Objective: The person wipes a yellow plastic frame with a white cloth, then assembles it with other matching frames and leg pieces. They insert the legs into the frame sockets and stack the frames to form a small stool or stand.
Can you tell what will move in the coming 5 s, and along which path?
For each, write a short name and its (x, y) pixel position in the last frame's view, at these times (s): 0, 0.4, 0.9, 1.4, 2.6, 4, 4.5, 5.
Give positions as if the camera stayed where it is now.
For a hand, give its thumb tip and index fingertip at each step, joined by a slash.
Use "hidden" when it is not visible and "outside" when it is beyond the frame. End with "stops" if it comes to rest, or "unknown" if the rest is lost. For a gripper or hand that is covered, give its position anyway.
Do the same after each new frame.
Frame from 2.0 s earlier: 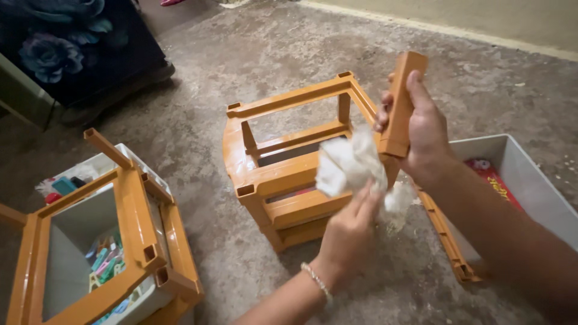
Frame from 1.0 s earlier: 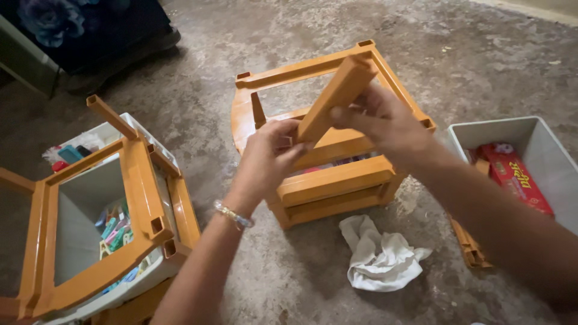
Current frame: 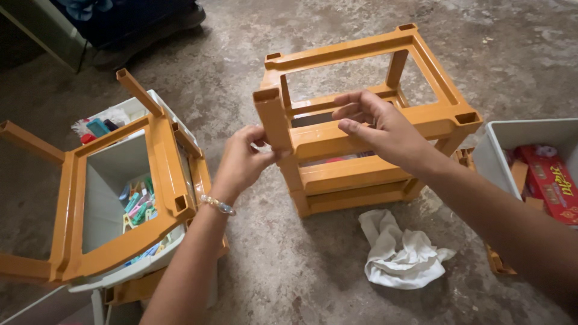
white cloth: (403, 253) (403, 253) (403, 253) (403, 253) (468, 194) (371, 76) (393, 72) (395, 101)
yellow plastic leg: hidden hidden hidden hidden (555, 167) (422, 72) stops
left hand: (288, 153)/(281, 138) (289, 155)/(282, 140) (281, 137)/(282, 120) (291, 118)/(244, 87) (472, 203)/(470, 194) (381, 94)/(401, 98) (391, 78)/(376, 43) (374, 50)/(393, 34)
right hand: (341, 124)/(335, 105) (342, 124)/(337, 104) (364, 114)/(360, 95) (401, 113)/(396, 91) (541, 181)/outside (436, 70)/(389, 68) (371, 153)/(380, 132) (432, 90)/(400, 78)

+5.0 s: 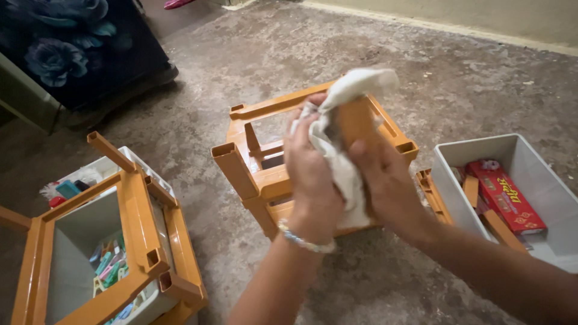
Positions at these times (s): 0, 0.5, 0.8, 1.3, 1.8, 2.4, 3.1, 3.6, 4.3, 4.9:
white cloth: (336, 149) (374, 216) (377, 218) (385, 198) (361, 281) stops
yellow plastic leg: (356, 126) (372, 109) (379, 124) (406, 89) (420, 106) (421, 108) (436, 103) (422, 107) (410, 113) (357, 163)
left hand: (315, 109)/(329, 95) (351, 148)/(357, 137) (325, 146)/(359, 139) (372, 165)/(378, 192) (395, 217)/(397, 208) (367, 178)/(355, 137) (370, 178)/(356, 138) (369, 179)/(355, 138) (369, 178)/(355, 138) (362, 180)/(348, 137)
right hand: (362, 138)/(340, 128) (380, 108)/(350, 111) (345, 139)/(343, 131) (405, 93)/(380, 108) (412, 121)/(404, 116) (417, 127)/(408, 117) (415, 118)/(420, 114) (410, 125)/(411, 125) (414, 139)/(407, 132) (427, 114)/(404, 116)

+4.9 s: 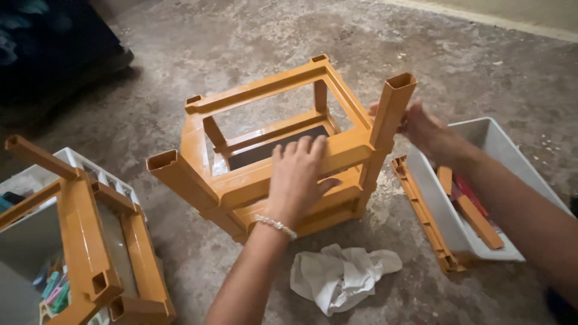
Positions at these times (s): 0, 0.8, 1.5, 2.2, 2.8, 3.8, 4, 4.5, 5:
white cloth: (340, 277) (340, 277) (340, 277) (340, 277) (340, 277) (340, 277) (340, 277) (340, 277) (379, 247)
stacked yellow plastic frame: (280, 153) (304, 151) (302, 150) (284, 151) (289, 148) (300, 164) (298, 166) (291, 160) (291, 160)
yellow plastic leg: (479, 221) (479, 221) (479, 221) (479, 221) (479, 221) (479, 221) (479, 221) (479, 221) (456, 206)
left hand: (336, 183)/(319, 136) (250, 158)/(237, 124) (356, 214)/(288, 162) (227, 191)/(199, 165) (265, 158)/(253, 160) (226, 154)/(230, 151) (201, 147)/(168, 132) (364, 295)/(364, 262) (369, 258)/(361, 238)
right hand: (403, 109)/(379, 110) (366, 169)/(353, 178) (393, 98)/(399, 96) (362, 136)/(357, 138) (346, 132)/(338, 140) (342, 165)/(338, 166) (362, 177)/(358, 169) (457, 198)/(471, 194) (456, 222)/(471, 236)

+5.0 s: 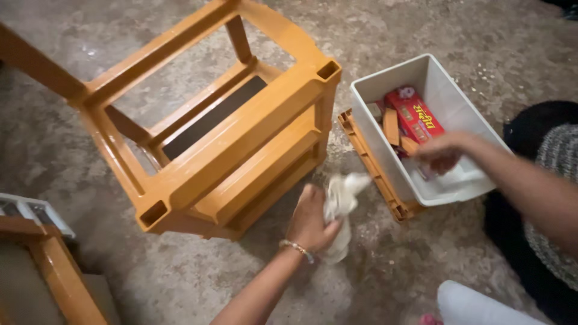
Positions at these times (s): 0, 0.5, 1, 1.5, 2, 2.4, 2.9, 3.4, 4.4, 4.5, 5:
white cloth: (341, 209) (229, 74) (231, 57) (254, 133) (233, 145) (302, 195) (291, 245) stops
stacked yellow plastic frame: (221, 131) (221, 131) (221, 131) (221, 131) (221, 131) (221, 131) (221, 131) (221, 131) (221, 131) (216, 139) (232, 140)
yellow plastic leg: (412, 147) (384, 135) (270, 87) (245, 82) (244, 204) (329, 143) (177, 136) (123, 196) (34, 192) stops
left hand: (335, 221)/(324, 202) (303, 130)/(263, 101) (233, 114)/(287, 96) (201, 128)/(254, 146) (146, 112)/(202, 150) (230, 152)/(265, 162) (164, 216)/(170, 216) (140, 233)/(133, 210) (181, 230)/(110, 189) (186, 229)/(121, 192) (164, 215)/(137, 183)
right hand: (413, 160)/(428, 171) (320, 208)/(323, 157) (292, 135)/(280, 121) (270, 105)/(230, 108) (265, 225)/(255, 180) (348, 141)/(305, 153) (193, 164)/(168, 137) (153, 211)/(115, 190) (189, 195)/(158, 158) (219, 178)/(185, 131) (255, 173)/(222, 123)

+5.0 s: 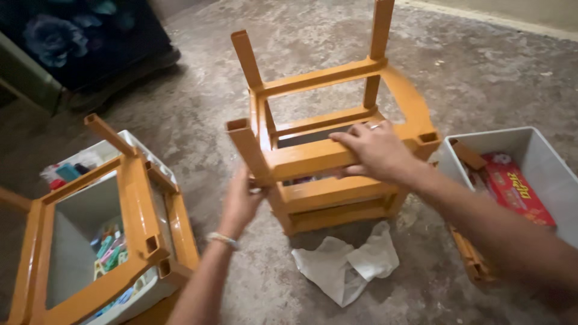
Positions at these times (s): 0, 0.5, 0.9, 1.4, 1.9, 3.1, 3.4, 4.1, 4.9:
white cloth: (347, 264) (347, 264) (333, 258) (399, 251) (378, 113) (325, 96) (307, 216) (345, 253) (345, 253)
stacked yellow plastic frame: (332, 149) (320, 143) stops
yellow plastic leg: (469, 155) (458, 150) (452, 147) (461, 136) hidden hidden (339, 173) (418, 135) (441, 109)
left hand: (269, 188)/(261, 161) (333, 250)/(320, 226) (355, 273)/(364, 246) (399, 240)/(396, 227) (367, 120)/(376, 116) (293, 110)/(315, 128) (299, 110)/(320, 145) (392, 151)/(382, 116) (400, 148)/(397, 130)
right hand: (344, 176)/(331, 135) (416, 94)/(422, 74) (460, 146)/(469, 133) (451, 139)/(464, 139) (383, 170)/(383, 140) (340, 139)/(334, 111) (352, 203)/(345, 181) (426, 150)/(409, 125) (430, 129)/(424, 113)

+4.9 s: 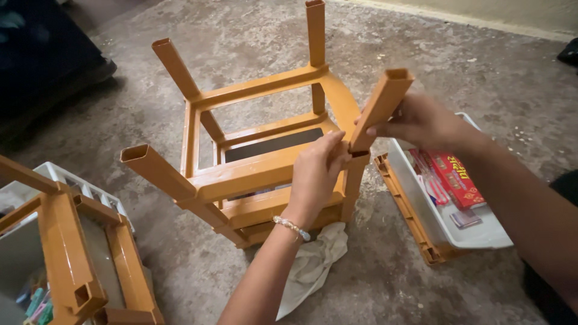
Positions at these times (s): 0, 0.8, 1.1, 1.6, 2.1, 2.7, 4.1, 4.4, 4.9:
yellow plastic leg: (380, 110) (370, 110) (382, 106) (373, 109) (379, 110) (386, 106) (366, 120) (375, 119) (372, 122)
left hand: (347, 153)/(342, 134) (343, 162)/(345, 136) (346, 163)/(343, 136) (350, 164)/(343, 139) (352, 166)/(344, 138) (351, 166)/(345, 140) (354, 173)/(344, 135) (346, 175)/(332, 136) (335, 178)/(327, 142)
right hand: (372, 132)/(365, 115) (368, 135)/(363, 114) (363, 126)/(364, 111) (362, 136)/(367, 130) (365, 138)/(364, 129) (371, 128)/(367, 128) (363, 138)/(354, 122) (376, 126)/(362, 105) (375, 125)/(362, 111)

